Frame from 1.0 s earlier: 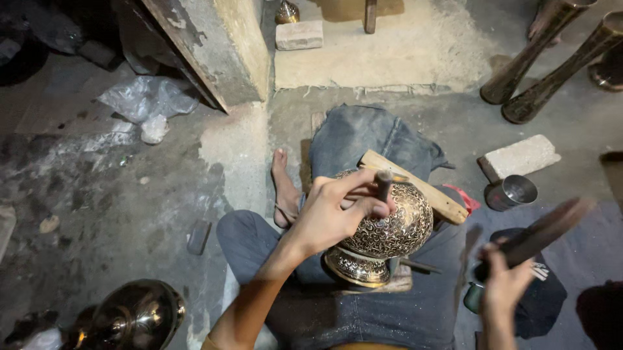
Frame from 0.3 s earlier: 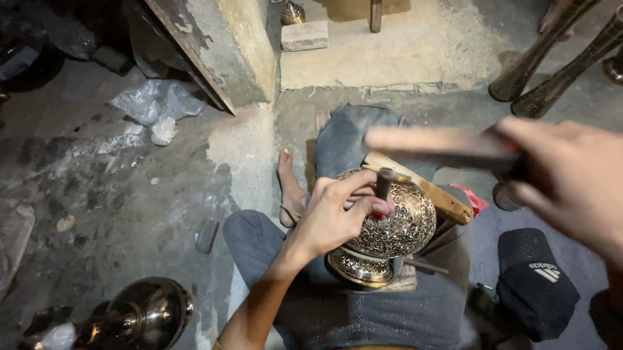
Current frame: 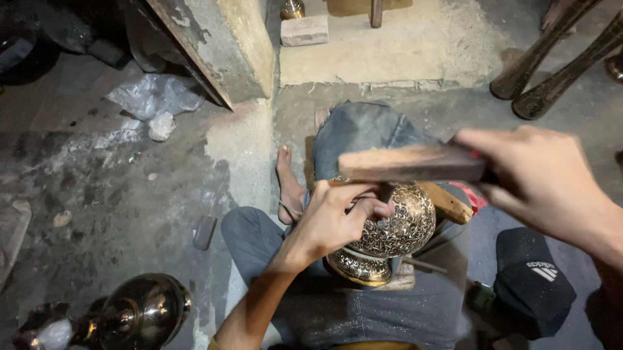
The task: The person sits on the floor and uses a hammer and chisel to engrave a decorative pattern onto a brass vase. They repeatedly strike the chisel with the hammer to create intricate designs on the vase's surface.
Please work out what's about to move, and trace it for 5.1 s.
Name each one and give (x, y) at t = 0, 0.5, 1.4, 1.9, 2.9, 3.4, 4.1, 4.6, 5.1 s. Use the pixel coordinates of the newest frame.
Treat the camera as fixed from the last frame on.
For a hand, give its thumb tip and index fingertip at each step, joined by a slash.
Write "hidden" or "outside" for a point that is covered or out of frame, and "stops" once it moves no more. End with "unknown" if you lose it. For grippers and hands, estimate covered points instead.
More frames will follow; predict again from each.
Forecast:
small metal chisel: (384, 192) (388, 193) (396, 193) (400, 195) (414, 210) stops
wooden mallet stick: (423, 165) (409, 161) (430, 142) (481, 153) (514, 219) (586, 188) (582, 187) (484, 200) (483, 196)
left hand: (371, 197)/(387, 185) (374, 200)/(389, 183) (380, 204)/(396, 194) (382, 200)/(396, 190) (391, 214)/(414, 199) (388, 214)/(415, 199) (385, 211)/(413, 205) (393, 218)/(418, 202) (389, 219)/(421, 200)
right hand: (482, 182)/(465, 148) (479, 178)/(453, 145) (454, 181)/(446, 150) (473, 190)/(472, 162) (484, 218)/(481, 202) (505, 187)/(512, 167) (508, 185)/(526, 173) (491, 200)/(490, 182) (484, 209)/(476, 182)

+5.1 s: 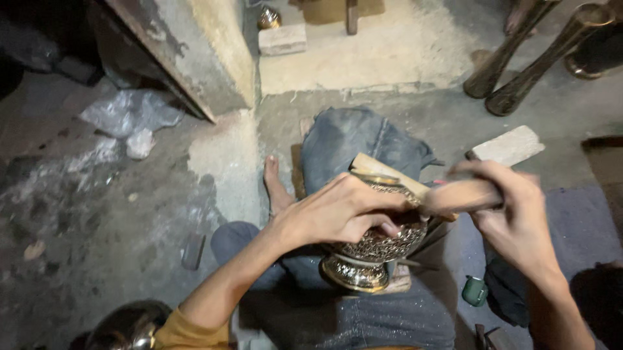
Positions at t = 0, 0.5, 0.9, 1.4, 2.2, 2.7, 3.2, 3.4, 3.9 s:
small metal chisel: (406, 213) (408, 215) (403, 214) (395, 229) (298, 149) (306, 145) (284, 155) (265, 170) (252, 212)
wooden mallet stick: (469, 194) (540, 184) (464, 199) (554, 183) (459, 210) (407, 220) (457, 211) (476, 220) (522, 228)
left hand: (383, 224)/(412, 202) (384, 221)/(409, 205) (377, 217)/(404, 203) (368, 231)/(398, 218) (310, 149)/(303, 143) (312, 144)/(307, 136) (295, 157)/(284, 147) (277, 173)/(264, 163) (263, 213)/(254, 208)
right hand: (471, 206)/(462, 181) (465, 198)/(467, 174) (490, 211)/(476, 182) (483, 195)/(476, 163) (433, 231)/(437, 205) (433, 235)/(426, 192) (433, 238)/(443, 203) (447, 243)/(457, 213) (486, 231)/(511, 227)

